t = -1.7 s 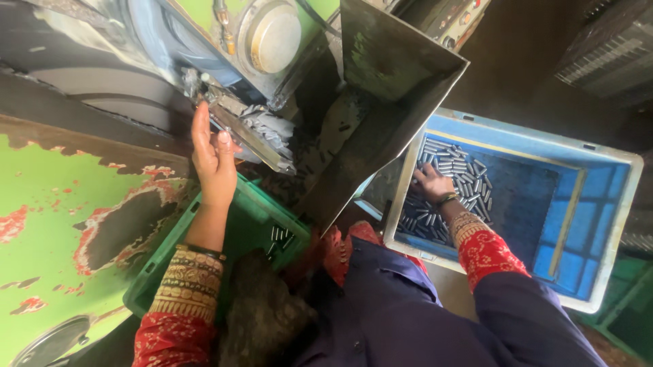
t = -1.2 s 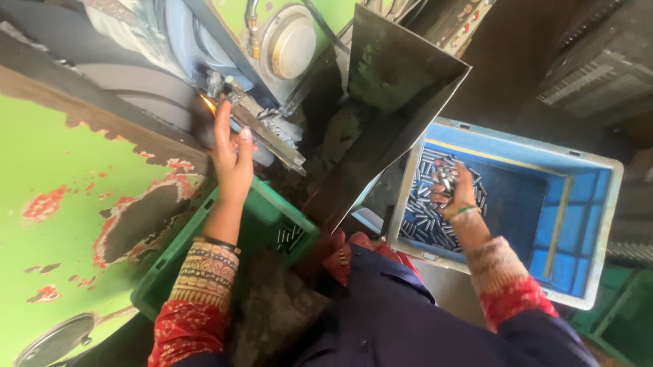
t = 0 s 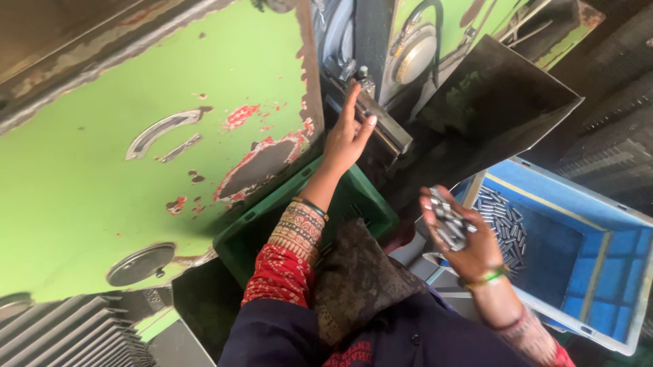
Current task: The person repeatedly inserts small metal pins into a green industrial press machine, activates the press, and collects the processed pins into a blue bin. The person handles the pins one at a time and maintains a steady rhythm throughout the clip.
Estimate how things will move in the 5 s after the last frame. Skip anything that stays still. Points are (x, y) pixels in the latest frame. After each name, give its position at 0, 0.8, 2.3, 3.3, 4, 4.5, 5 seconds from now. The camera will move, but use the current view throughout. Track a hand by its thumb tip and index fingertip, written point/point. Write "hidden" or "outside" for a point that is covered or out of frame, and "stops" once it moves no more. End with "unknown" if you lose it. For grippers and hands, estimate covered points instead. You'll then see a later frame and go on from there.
handful of small metal pins: (449, 221) (403, 193) (402, 188) (409, 190) (401, 177) (393, 189) (402, 191)
left hand: (374, 119)/(353, 85) (391, 146)/(353, 86) (388, 139)/(352, 84) (380, 128)/(359, 89) (394, 159)/(358, 89) (389, 152)/(359, 91) (384, 138)/(360, 92)
right hand: (458, 207)/(441, 189) (410, 178)/(401, 166) (409, 165)/(397, 154) (415, 178)/(400, 164) (414, 153)/(394, 174) (412, 172)/(386, 169) (407, 180)/(402, 175)

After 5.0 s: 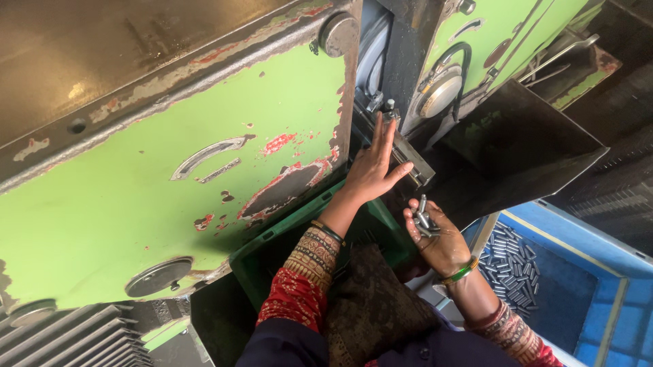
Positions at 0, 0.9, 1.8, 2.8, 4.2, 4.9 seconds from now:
handful of small metal pins: (423, 218) (425, 218) (437, 216) (438, 222) (426, 214) (424, 215)
left hand: (410, 165)/(391, 119) (415, 172)/(392, 119) (414, 171)/(391, 120) (417, 177)/(392, 120) (412, 164)/(393, 120) (416, 178)/(392, 121)
right hand: (430, 208)/(425, 203) (434, 207)/(421, 197) (439, 204)/(445, 201) (444, 208)/(438, 193) (434, 200)/(425, 191) (428, 197)/(425, 198)

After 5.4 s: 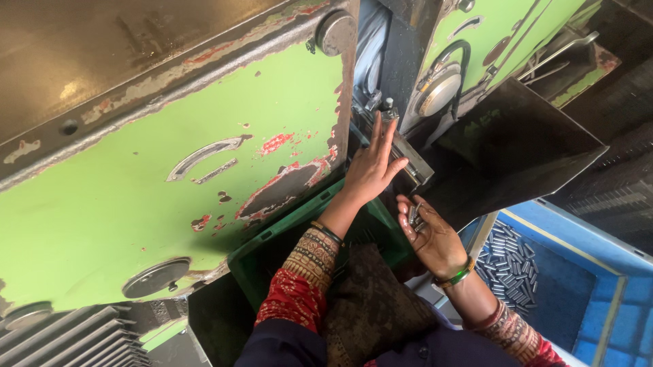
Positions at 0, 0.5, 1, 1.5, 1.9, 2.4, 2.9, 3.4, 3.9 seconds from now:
handful of small metal pins: (415, 217) (423, 206) (421, 200) (414, 214) (420, 202) (413, 211) (418, 201) (412, 204) (418, 180)
left hand: (405, 159)/(390, 119) (403, 154)/(391, 118) (416, 182)/(389, 119) (408, 163)/(391, 119) (404, 155)/(392, 119) (414, 176)/(391, 119) (412, 166)/(389, 118) (408, 167)/(387, 120) (403, 155)/(393, 118)
right hand: (426, 208)/(416, 199) (431, 198)/(426, 190) (434, 186)/(426, 186) (420, 212)/(415, 202) (432, 204)/(422, 194) (421, 209)/(412, 199) (427, 189)/(425, 187) (423, 210)/(414, 201) (425, 187)/(425, 186)

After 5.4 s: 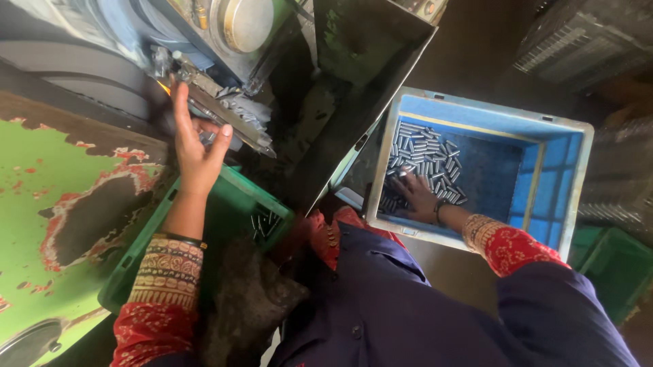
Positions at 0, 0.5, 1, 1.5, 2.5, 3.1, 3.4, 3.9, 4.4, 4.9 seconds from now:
handful of small metal pins: hidden hidden hidden (403, 175) (413, 150) (421, 169) (398, 195) (285, 185) (267, 202) (281, 189)
left hand: (228, 126)/(182, 88) (218, 124)/(179, 90) (205, 117)/(173, 88) (207, 115)/(177, 85) (217, 120)/(181, 89) (221, 118)/(187, 89) (233, 128)/(186, 92) (263, 160)/(179, 95) (243, 139)/(195, 94) (266, 160)/(190, 100)
right hand: (397, 215)/(392, 175) (399, 216)/(390, 177) (384, 192)/(385, 154) (389, 188)/(386, 167) (409, 134)/(404, 138) (429, 159)/(417, 152) (403, 176)/(383, 169) (279, 160)/(264, 165) (262, 180)/(249, 184) (278, 154)/(262, 176)

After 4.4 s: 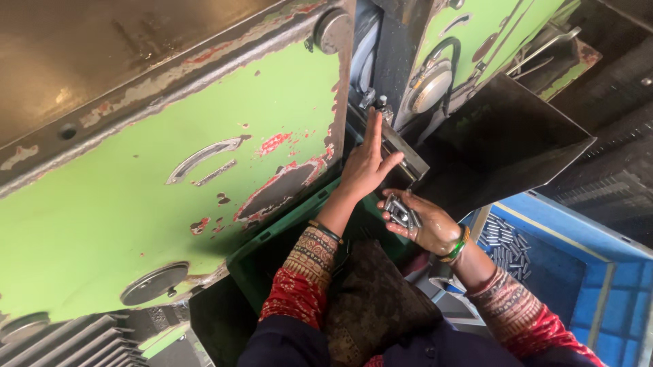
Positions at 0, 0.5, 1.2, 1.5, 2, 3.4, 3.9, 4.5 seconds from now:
handful of small metal pins: (401, 212) (416, 206) (426, 213) (426, 214) (423, 207) (429, 200) (433, 211) (425, 218)
left hand: (402, 156)/(375, 112) (413, 178)/(377, 114) (413, 180)/(382, 116) (414, 190)/(386, 115) (410, 183)/(383, 115) (416, 182)/(384, 113) (413, 170)/(382, 115) (407, 161)/(387, 117)
right hand: (409, 192)/(387, 193) (427, 177)/(400, 191) (425, 190)/(409, 195) (419, 192)/(413, 205) (416, 182)/(412, 198) (432, 187)/(420, 174) (447, 192)/(434, 185) (426, 209)/(419, 190)

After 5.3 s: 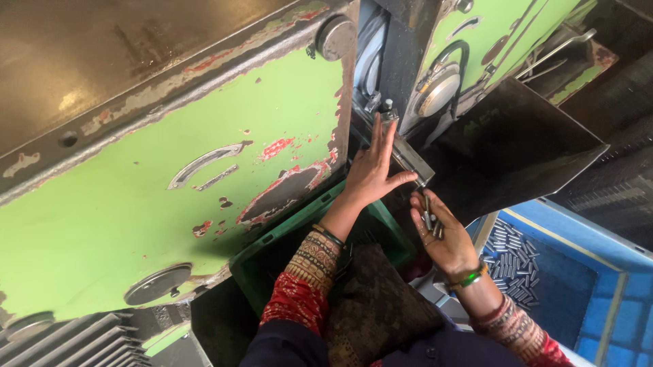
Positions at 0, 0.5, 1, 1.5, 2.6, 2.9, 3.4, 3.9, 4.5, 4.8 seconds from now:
handful of small metal pins: (432, 219) (429, 214) (421, 222) (428, 212) (420, 215) (421, 217) (419, 210) (425, 210) (415, 213) (425, 189)
left hand: (416, 176)/(390, 119) (408, 162)/(390, 119) (414, 171)/(390, 120) (416, 176)/(390, 120) (417, 185)/(389, 121) (413, 170)/(390, 120) (415, 182)/(388, 120) (408, 164)/(390, 121) (413, 171)/(387, 119) (407, 163)/(388, 122)
right hand: (437, 203)/(425, 193) (432, 195)/(427, 189) (428, 216)/(413, 201) (432, 191)/(429, 188) (432, 198)/(427, 200) (433, 209)/(419, 199) (430, 186)/(425, 192) (434, 200)/(424, 191) (428, 210)/(410, 202) (435, 197)/(427, 189)

